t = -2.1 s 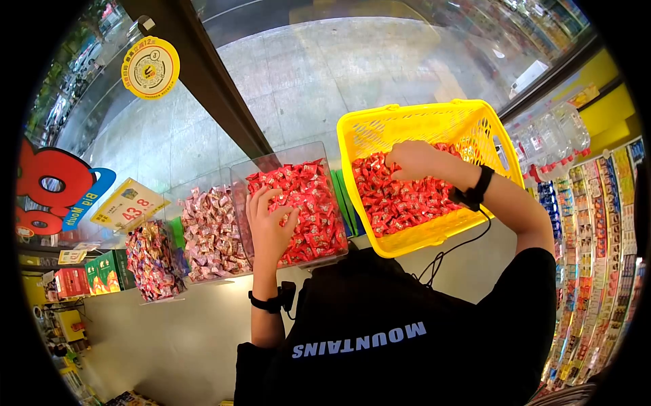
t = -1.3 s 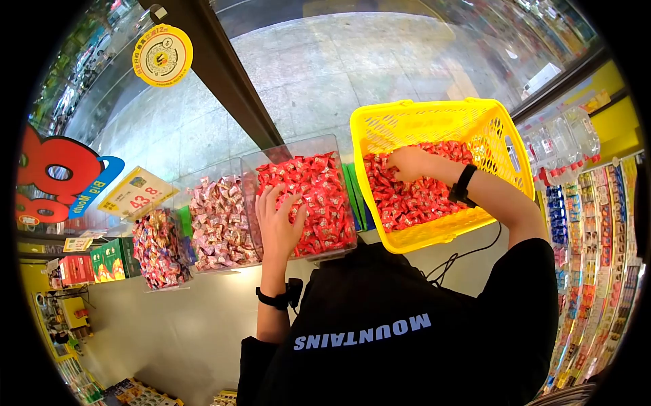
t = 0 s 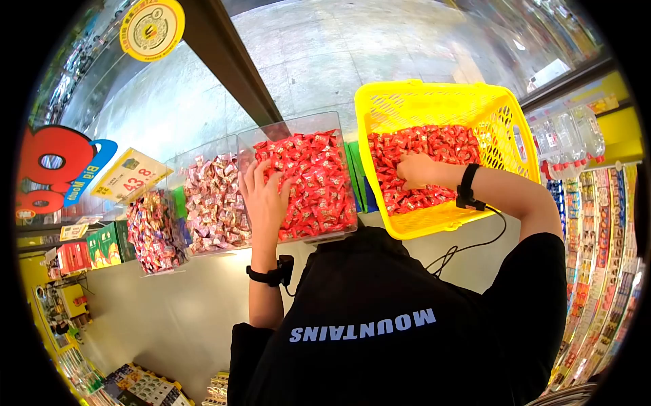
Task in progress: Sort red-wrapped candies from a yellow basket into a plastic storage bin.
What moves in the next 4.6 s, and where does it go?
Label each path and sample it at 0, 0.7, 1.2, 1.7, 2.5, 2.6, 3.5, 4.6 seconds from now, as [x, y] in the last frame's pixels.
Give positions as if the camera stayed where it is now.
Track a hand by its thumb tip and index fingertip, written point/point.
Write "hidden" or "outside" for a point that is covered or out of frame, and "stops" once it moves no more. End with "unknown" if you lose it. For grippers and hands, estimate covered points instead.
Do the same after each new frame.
red-wrapped candy: hidden [329, 180] [323, 167] hidden hidden hidden hidden hidden
red-wrapped candy: hidden hidden hidden hidden hidden [451, 165] [441, 184] hidden
left hand: [287, 181]/[279, 175] [331, 183]/[320, 158] [320, 173]/[315, 164] [399, 111]/[417, 93] [443, 175]/[447, 170] [446, 170]/[449, 166] [431, 194]/[441, 173] [339, 177]/[328, 146]
right hand: [408, 188]/[408, 180] [398, 170]/[397, 164] [437, 193]/[439, 178] [489, 180]/[491, 172] [499, 176]/[503, 171] [498, 176]/[502, 170] [444, 193]/[447, 183] [391, 167]/[388, 160]

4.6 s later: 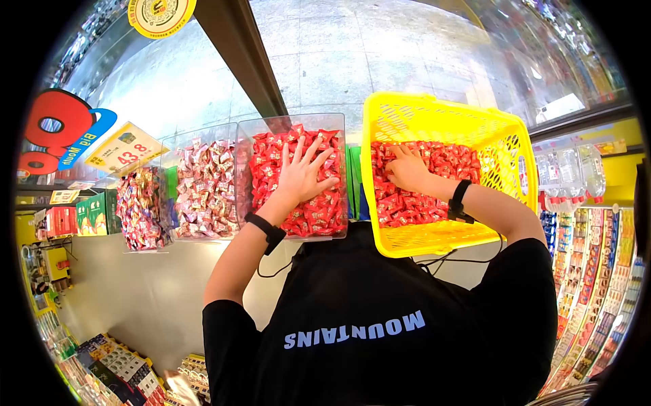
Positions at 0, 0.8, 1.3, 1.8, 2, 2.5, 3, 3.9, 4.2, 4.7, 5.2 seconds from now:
red-wrapped candy: [390, 173] [338, 201] [299, 203] hidden hidden hidden hidden hidden hidden hidden hidden
red-wrapped candy: hidden hidden hidden hidden hidden hidden hidden [481, 221] [367, 174] hidden hidden
left hand: [336, 181]/[330, 148] [340, 210]/[338, 190] [298, 210]/[296, 200] [345, 188]/[360, 174] [418, 185]/[448, 174] [500, 185]/[505, 176] [466, 179]/[465, 173] [472, 223]/[474, 210] [355, 180]/[357, 174] [295, 200]/[288, 197] [307, 189]/[306, 183]
right hand: [390, 179]/[388, 171] [346, 213]/[331, 198] [413, 224]/[412, 210] [482, 239]/[488, 228] [495, 232]/[501, 223] [514, 215]/[520, 207] [511, 215]/[517, 208] [484, 228]/[490, 219] [462, 219]/[465, 207] [420, 181]/[423, 174] [383, 188]/[386, 180]

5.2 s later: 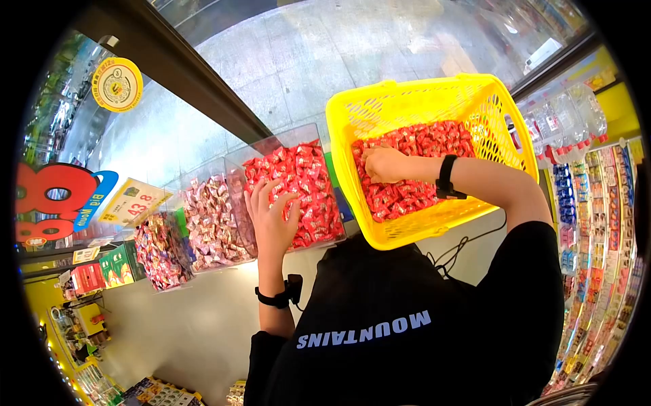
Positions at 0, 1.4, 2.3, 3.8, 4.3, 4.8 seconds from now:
red-wrapped candy: hidden hidden hidden [366, 189] [345, 190] [314, 205]
left hand: [295, 203]/[292, 197] [312, 190]/[302, 171] [346, 191]/[341, 182] [365, 198]/[358, 181] [349, 200]/[337, 200] [317, 210]/[307, 207]
right hand: [374, 183]/[375, 175] [389, 161]/[383, 153] [368, 193]/[369, 176] [371, 194]/[371, 185] [376, 191]/[374, 175] [405, 190]/[402, 178]

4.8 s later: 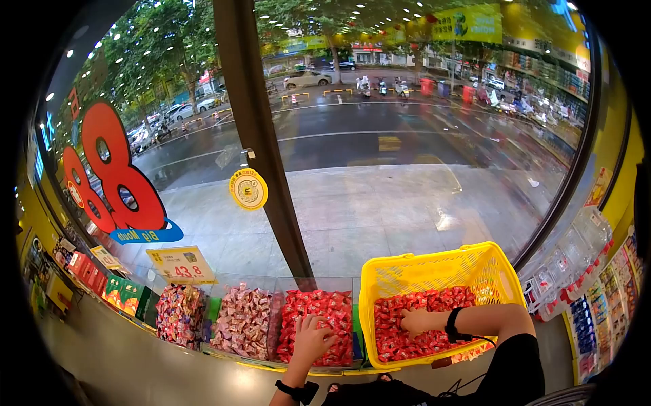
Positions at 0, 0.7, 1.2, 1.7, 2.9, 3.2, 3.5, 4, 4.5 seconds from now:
red-wrapped candy: hidden [376, 319] [354, 322] hidden hidden hidden hidden hidden hidden
red-wrapped candy: hidden hidden hidden hidden [396, 326] [359, 318] [330, 332] hidden hidden
left hand: [336, 338]/[329, 334] [371, 330]/[365, 314] [355, 327]/[348, 325] [315, 339]/[307, 337] [394, 333]/[390, 323] [356, 322]/[349, 318] [332, 333]/[323, 329] [419, 286]/[419, 273] [452, 322]/[452, 315]
right hand: [411, 339]/[410, 330] [381, 323]/[380, 316] [386, 321]/[389, 313] [404, 340]/[403, 331] [406, 332]/[404, 323] [430, 334]/[429, 323] [454, 328]/[456, 320] [468, 323]/[471, 315] [484, 315]/[486, 310]

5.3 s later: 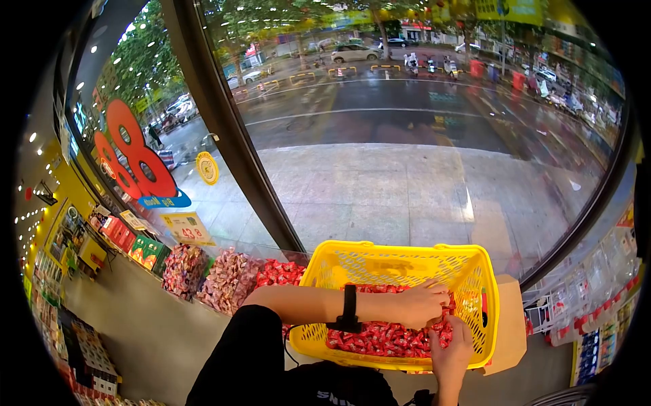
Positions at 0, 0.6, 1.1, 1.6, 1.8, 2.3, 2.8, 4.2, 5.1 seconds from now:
red-wrapped candy: [437, 325] [399, 333] [342, 329] [275, 298] hidden hidden hidden hidden hidden
red-wrapped candy: hidden hidden hidden hidden hidden hidden hidden [311, 304] [276, 298]
left hand: [427, 326]/[427, 324] [385, 335]/[383, 330] [333, 335]/[336, 325] [275, 303]/[271, 300] [282, 306]/[276, 304] [283, 286]/[279, 279] [314, 309]/[312, 297] [307, 312]/[305, 294] [276, 302]/[271, 295]
right hand: [433, 333]/[444, 324] [388, 338]/[396, 328] [344, 338]/[344, 327] [366, 319]/[374, 308] [365, 319]/[367, 306] [369, 316]/[371, 315] [302, 304]/[303, 296] [307, 314]/[313, 303] [309, 332]/[310, 318]

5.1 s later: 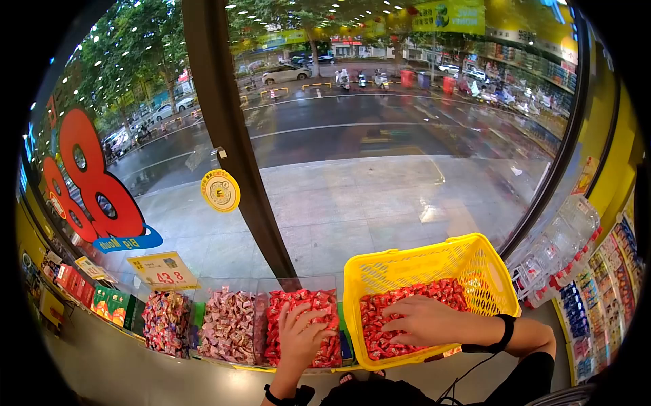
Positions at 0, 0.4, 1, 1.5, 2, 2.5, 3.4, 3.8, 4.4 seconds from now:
red-wrapped candy: hidden hidden hidden hidden hidden [475, 302] [315, 310] hidden hidden
left hand: [331, 331]/[325, 325] [304, 328]/[298, 318] [464, 285]/[465, 272] [431, 330]/[433, 315] [424, 328]/[424, 318] [473, 314]/[466, 303] [316, 314]/[310, 309] [297, 315]/[287, 300] [315, 320]/[301, 300]
right hand: [393, 343]/[387, 330] [433, 338]/[433, 327] [476, 315]/[478, 311] [482, 313]/[483, 307] [482, 312]/[483, 307] [481, 312]/[487, 301] [436, 330]/[438, 322] [431, 326]/[432, 320] [433, 325]/[435, 320]

